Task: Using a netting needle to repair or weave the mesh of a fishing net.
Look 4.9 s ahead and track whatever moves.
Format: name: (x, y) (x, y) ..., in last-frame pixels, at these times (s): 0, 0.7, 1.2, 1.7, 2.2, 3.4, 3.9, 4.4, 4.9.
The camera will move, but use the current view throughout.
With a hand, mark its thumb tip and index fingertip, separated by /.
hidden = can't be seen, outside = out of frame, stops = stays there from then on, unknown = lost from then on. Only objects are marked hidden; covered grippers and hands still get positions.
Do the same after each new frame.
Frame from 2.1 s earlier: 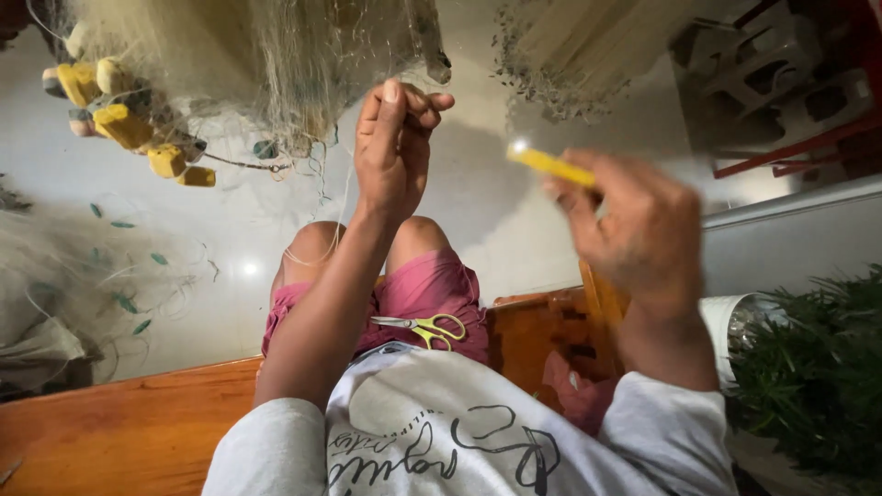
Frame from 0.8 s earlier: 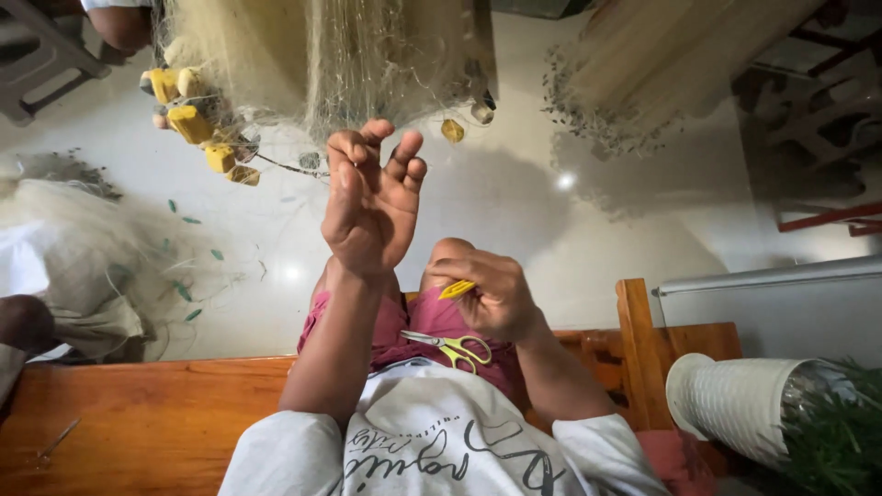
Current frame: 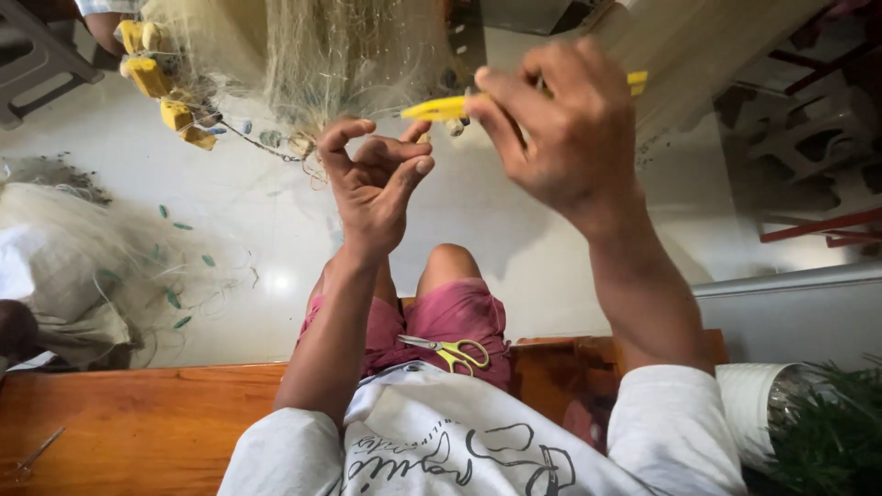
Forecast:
yellow netting needle: (475, 105) (391, 229) (502, 291) (442, 155) (515, 167) (461, 311) (522, 314) (493, 184) (470, 127)
translucent fishing net with yellow floats: (303, 62) (296, 61) (317, 78) (327, 71) (331, 70) (342, 102) (321, 99) (304, 95) (313, 82)
left hand: (423, 162)/(371, 134) (427, 191)/(400, 156) (390, 192)/(385, 160) (379, 177)/(387, 152) (385, 144)/(386, 127) (420, 186)/(413, 175) (424, 186)/(416, 175) (402, 165)/(416, 163) (408, 134)/(427, 150)
right hand: (466, 102)/(483, 79) (383, 219)/(375, 213) (509, 289)/(489, 277) (449, 163)/(442, 134) (488, 174)/(474, 177) (449, 304)/(431, 292) (467, 292)/(456, 284) (497, 190)/(481, 157) (460, 138)/(462, 100)

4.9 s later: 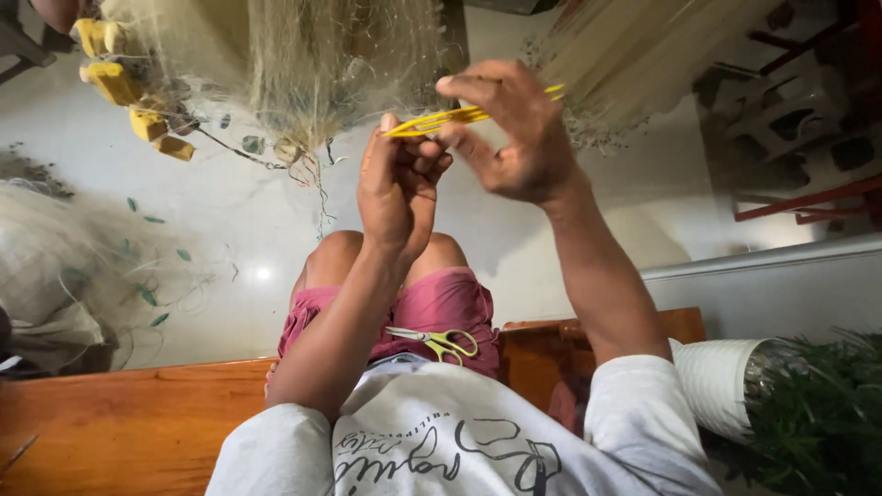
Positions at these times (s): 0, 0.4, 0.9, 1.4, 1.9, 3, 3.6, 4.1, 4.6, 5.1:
yellow netting needle: (455, 117) (424, 134) (733, 337) (541, 255) (558, 250) (464, 365) (422, 113) (410, 290) (479, 165) (407, 164)
translucent fishing net with yellow floats: (283, 69) (294, 62) (310, 74) (322, 76) (320, 76) (298, 65) (275, 70) (269, 77) (292, 70) (312, 60)
left hand: (389, 124)/(409, 141) (428, 130)/(437, 134) (417, 122)/(446, 134) (428, 106)/(465, 91) (387, 136)/(397, 129) (431, 166)/(375, 147) (410, 170)/(342, 146) (440, 166)/(374, 140) (381, 191)/(355, 142) (358, 157)/(353, 140)
right hand: (445, 129)/(445, 88) (432, 139)/(411, 122) (714, 343)/(709, 320) (544, 267)/(521, 260) (563, 258)/(540, 250) (465, 350)/(434, 344) (405, 112)/(403, 92) (395, 305)/(392, 291) (496, 172)/(487, 157) (421, 166)/(408, 140)

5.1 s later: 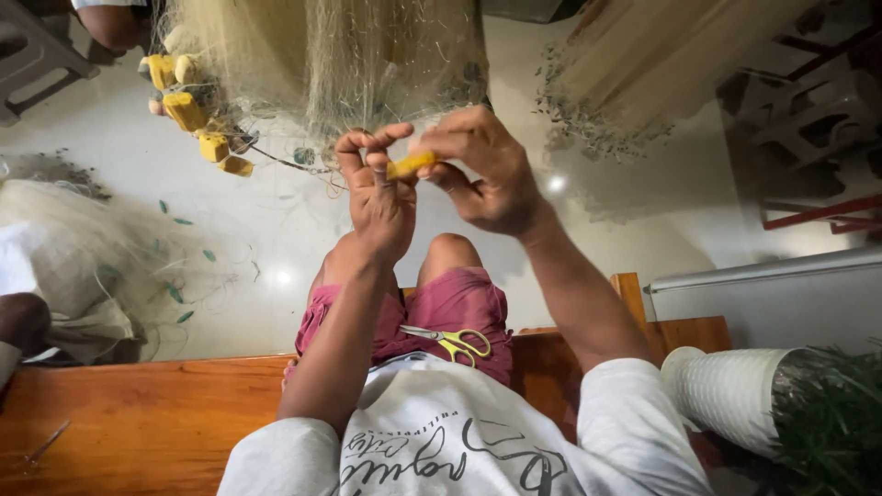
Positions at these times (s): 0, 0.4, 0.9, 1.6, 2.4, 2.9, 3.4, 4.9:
yellow netting needle: (413, 164) (477, 216) (421, 203) (441, 272) (470, 281) (487, 147) (483, 105) (460, 135)
translucent fishing net with yellow floats: (328, 66) (329, 67) (324, 68) (310, 81) (325, 72) (321, 71) (312, 58) (310, 81)
left hand: (369, 159)/(366, 143) (393, 138)/(375, 132) (401, 150)/(367, 138) (395, 163)/(363, 151) (422, 174)/(414, 148) (398, 143)/(415, 158) (395, 117)/(415, 128) (468, 147)/(481, 141)
right hand: (427, 166)/(415, 141) (444, 248)/(463, 248) (419, 212)/(404, 192) (427, 266)/(415, 255) (445, 285)/(434, 249) (491, 149)/(486, 124) (470, 106)/(482, 99) (475, 152)/(475, 111)

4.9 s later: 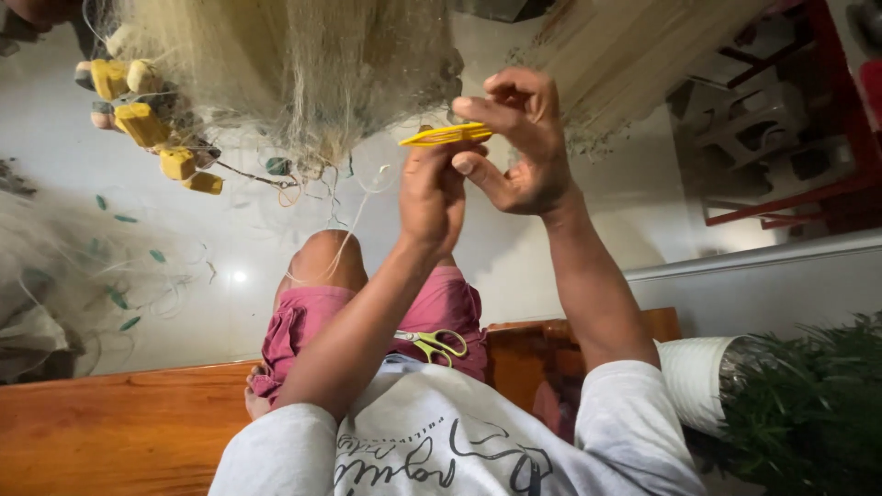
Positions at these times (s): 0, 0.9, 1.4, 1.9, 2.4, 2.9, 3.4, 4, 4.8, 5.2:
yellow netting needle: (448, 134) (623, 305) (536, 219) (426, 292) (405, 372) (486, 137) (380, 145) (411, 270) (424, 152) (476, 160)
translucent fishing net with yellow floats: (283, 72) (301, 71) (301, 62) (296, 58) (289, 61) (278, 56) (272, 51) (286, 60) (291, 70) (286, 71)
left hand: (451, 145)/(463, 140) (435, 128)/(475, 123) (418, 100)/(426, 90) (283, 174)/(291, 153) (370, 186)/(328, 163) (395, 191)/(346, 157) (410, 184)/(369, 143) (350, 177)/(333, 142) (355, 186)/(358, 149) (349, 159)/(346, 138)
right hand: (462, 151)/(464, 109) (598, 305)/(585, 307) (534, 236)/(530, 224) (427, 304)/(413, 306) (420, 372)/(400, 361) (462, 144)/(444, 149) (387, 154)/(364, 128) (422, 261)/(416, 248) (418, 173)/(412, 127) (463, 185)/(461, 169)

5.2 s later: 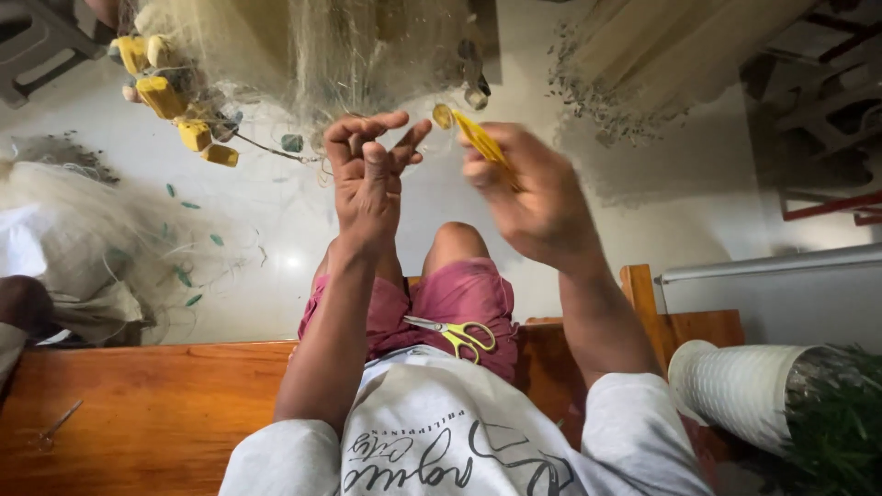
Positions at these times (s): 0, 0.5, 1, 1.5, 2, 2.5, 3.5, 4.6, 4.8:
yellow netting needle: (487, 149) (420, 283) (464, 252) (446, 336) (461, 340) (511, 323) (541, 85) (476, 62) (866, 20)
translucent fishing net with yellow floats: (303, 62) (315, 56) (320, 71) (307, 87) (285, 76) (276, 43) (322, 19) (304, 40) (306, 52)
left hand: (365, 149)/(364, 128) (393, 143)/(368, 126) (407, 155)/(388, 139) (396, 183)/(380, 165) (396, 198)/(377, 178) (400, 169)/(381, 162) (393, 95)/(409, 113) (463, 86)/(476, 94) (451, 90)/(472, 105)
right hand: (472, 175)/(471, 158) (421, 283)/(394, 256) (431, 268)/(414, 229) (427, 318)/(405, 307) (438, 331)/(416, 322) (451, 311)/(436, 299) (511, 94)/(513, 52) (503, 68)/(511, 31) outside/(799, 63)

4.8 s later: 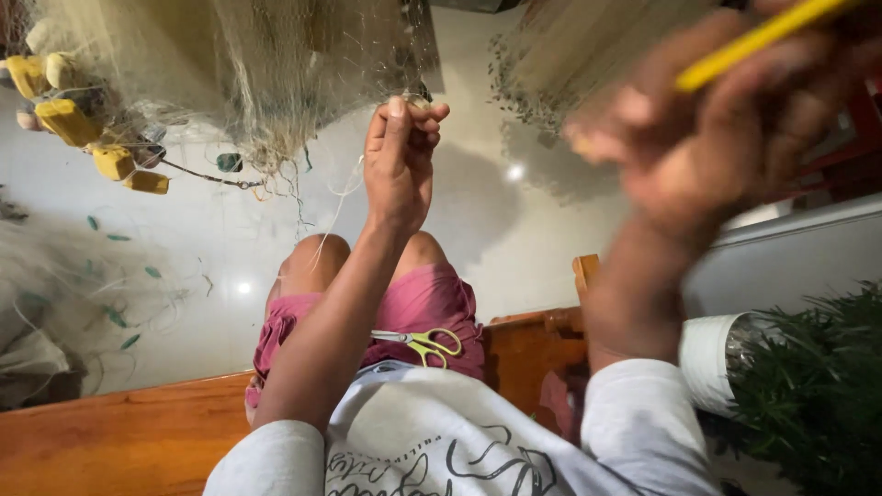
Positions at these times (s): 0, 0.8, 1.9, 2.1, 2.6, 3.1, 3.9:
yellow netting needle: (758, 39) (571, 347) (533, 260) (536, 252) (523, 258) (533, 255) (533, 256)
translucent fishing net with yellow floats: (241, 76) (274, 88) (234, 43) (232, 45) (249, 58) (267, 55) (265, 19)
left hand: (397, 108)/(419, 122) (406, 143)/(432, 148) (390, 72)/(400, 60) (370, 93)/(376, 78) (344, 112)/(349, 96) (336, 117)/(346, 114) (356, 70)/(349, 82)
right hand: (782, 52)/(708, 76) (542, 337)/(541, 328) (499, 257)/(507, 284) (501, 246)/(501, 270) (492, 250)/(494, 276) (503, 251)/(504, 277) (508, 254)/(519, 282)

